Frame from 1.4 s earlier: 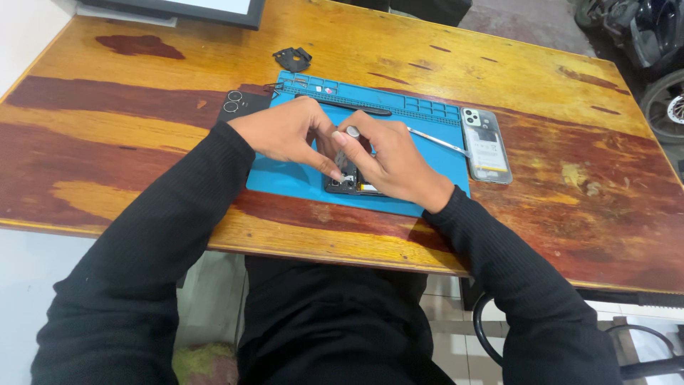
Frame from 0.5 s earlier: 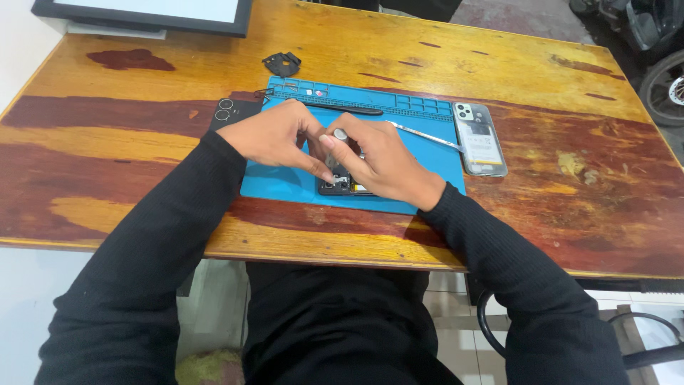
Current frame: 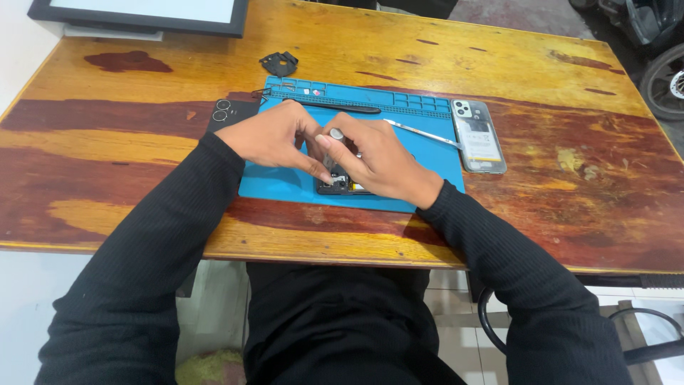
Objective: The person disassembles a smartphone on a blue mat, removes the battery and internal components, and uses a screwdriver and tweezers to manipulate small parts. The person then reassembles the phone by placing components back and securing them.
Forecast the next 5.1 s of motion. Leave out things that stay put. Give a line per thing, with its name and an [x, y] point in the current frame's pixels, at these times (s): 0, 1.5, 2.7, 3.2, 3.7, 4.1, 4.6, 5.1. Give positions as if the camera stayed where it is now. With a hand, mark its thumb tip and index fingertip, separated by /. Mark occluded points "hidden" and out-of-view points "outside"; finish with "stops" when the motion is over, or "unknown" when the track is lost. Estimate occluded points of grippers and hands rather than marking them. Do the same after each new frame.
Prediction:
opened black smartphone: [354, 185] [371, 187] stops
silver screwdriver: [332, 149] [301, 105] [303, 111] stops
small black and silver phone component: hidden [330, 139] [343, 178] [342, 180] [343, 178] [336, 192] [346, 157] [359, 173]
left hand: [325, 182]/[316, 171] [296, 114]/[291, 118] [300, 117]/[292, 121] stops
right hand: [322, 142]/[325, 142] [336, 143]/[341, 137] [351, 175]/[343, 171] [350, 177]/[342, 174] [353, 178]/[345, 173] [353, 212]/[348, 203] [361, 163]/[361, 159] [380, 180]/[371, 174]

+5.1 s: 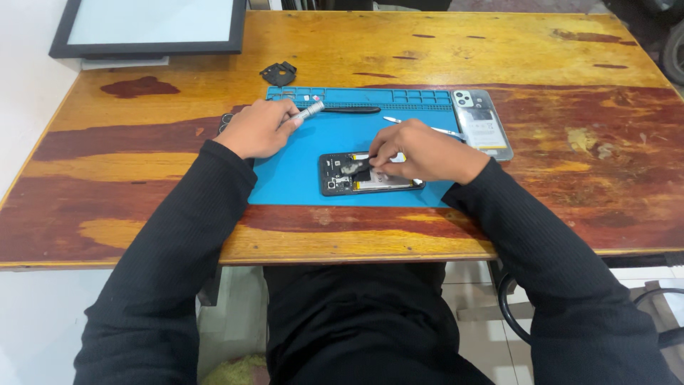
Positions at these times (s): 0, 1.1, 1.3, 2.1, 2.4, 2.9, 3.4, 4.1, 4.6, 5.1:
silver screwdriver: [303, 114] [348, 130] [360, 126] [369, 134] [369, 135] [359, 134] [352, 154] [355, 140] [366, 131] [385, 112]
small black and silver phone component: [356, 168] [362, 138] stops
left hand: [299, 122]/[294, 120] [338, 143]/[343, 129] [348, 143]/[350, 128] [337, 168]/[342, 161] [341, 170]/[346, 162] [352, 168]/[355, 159] [351, 152]/[362, 137] [354, 165]/[338, 133] [344, 182]/[347, 150] [348, 189]/[345, 157]
right hand: [380, 172]/[371, 168] [370, 131]/[359, 108] [356, 143]/[345, 123] [361, 131]/[364, 134] [359, 133]/[362, 135] [351, 142]/[349, 121] [345, 141]/[336, 129] [341, 136]/[348, 125] [363, 109]/[370, 112] [380, 93]/[390, 94]

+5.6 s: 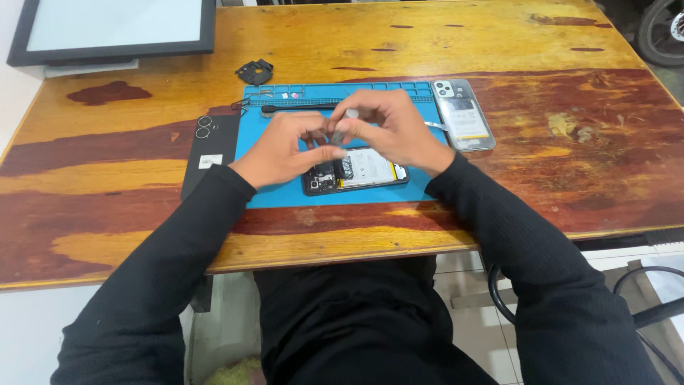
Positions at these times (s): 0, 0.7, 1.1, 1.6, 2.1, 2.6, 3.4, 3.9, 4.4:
silver screwdriver: [342, 130] [321, 121] [324, 125] [327, 129] [328, 127] [337, 134] [305, 112] [296, 101] [306, 105]
small black and silver phone component: [343, 131] [344, 130] [344, 132] [346, 133] [346, 135] [344, 151] [341, 163] [339, 152] [357, 111]
left hand: [341, 158]/[337, 139] [327, 139]/[326, 122] [332, 145]/[328, 130] [333, 151]/[332, 136] [332, 149]/[333, 133] [336, 146]/[337, 135] [327, 129]/[310, 123] [312, 107]/[296, 107] [317, 116]/[317, 108]
right hand: [343, 124]/[335, 118] [355, 131]/[361, 124] [356, 134]/[362, 128] [356, 134]/[362, 130] [356, 135]/[361, 130] [353, 152]/[358, 147] [355, 173]/[363, 163] [353, 147]/[362, 144] [371, 112]/[368, 107]

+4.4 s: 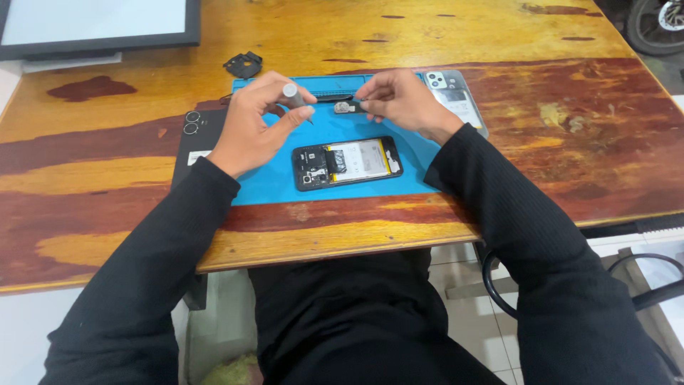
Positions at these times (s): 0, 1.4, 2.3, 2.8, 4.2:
opened black smartphone: [347, 164] [347, 164] [339, 140] [334, 129] [279, 126]
silver screwdriver: [297, 102] [287, 124] hidden hidden [297, 106]
small black and silver phone component: [349, 107] [400, 95] stops
left hand: [309, 112]/[309, 105] [288, 129]/[290, 115] [274, 84]/[306, 93] [309, 114]/[306, 95] [218, 62]/[263, 88]
right hand: [364, 108]/[360, 103] [388, 120]/[384, 105] [343, 148]/[335, 132] [340, 100]/[326, 122] [375, 119]/[374, 108]

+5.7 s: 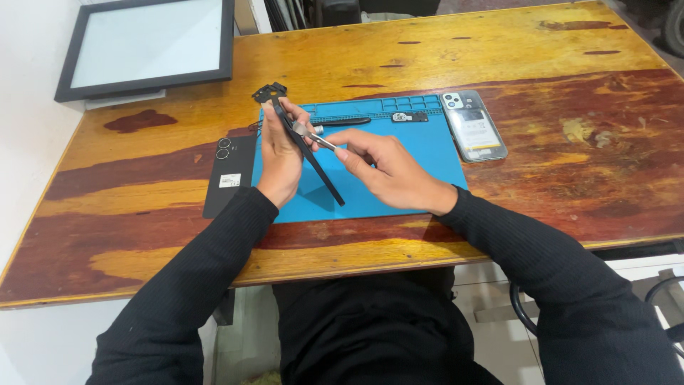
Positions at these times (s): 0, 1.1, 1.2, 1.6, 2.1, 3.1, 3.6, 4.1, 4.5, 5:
opened black smartphone: [307, 151] [311, 151] [312, 150] [309, 147] [319, 136] [331, 138] [338, 124] [319, 109] [325, 119] [311, 116]
thin metal pry tool: [329, 145] [332, 141] [328, 136] [328, 140] [345, 127] [361, 117] [369, 112] [349, 148] [360, 161] [351, 167]
left hand: [268, 105]/[298, 114] [276, 106]/[300, 117] [275, 106]/[299, 116] [271, 103]/[300, 117] [305, 110]/[306, 97] [340, 128]/[337, 103] [344, 109]/[354, 97] [316, 94]/[324, 91] [334, 104]/[333, 99] [313, 97]/[314, 91]
right hand: [337, 155]/[319, 143] [343, 151]/[325, 132] [343, 151]/[324, 128] [341, 155]/[319, 131] [352, 136]/[339, 133] [354, 217]/[352, 127] [343, 200]/[367, 133] [326, 186]/[329, 153] [331, 192]/[359, 176] [322, 181]/[345, 180]

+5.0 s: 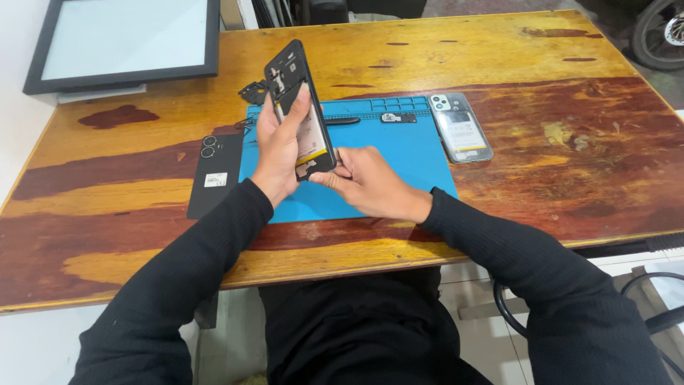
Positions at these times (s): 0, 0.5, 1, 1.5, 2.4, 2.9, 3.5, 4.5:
opened black smartphone: [301, 111] [293, 108] [277, 103] [273, 126] [284, 143] [283, 131] [309, 132] [323, 142]
thin metal pry tool: [341, 164] [341, 160] [341, 157] [356, 161] [380, 167] [336, 175] [354, 155] [360, 153]
left hand: [304, 92]/[304, 87] [289, 88]/[294, 88] [274, 81]/[277, 69] [263, 95]/[284, 111] [277, 107]/[259, 105] [241, 94]/[276, 97] [299, 106]/[298, 103] [320, 128]/[316, 104]
right hand: [312, 178]/[335, 177] [309, 171]/[336, 178] [306, 185]/[336, 173] [323, 184]/[311, 162] [314, 196]/[319, 175] [324, 188]/[322, 165] [335, 166]/[327, 141] [336, 157]/[334, 121]

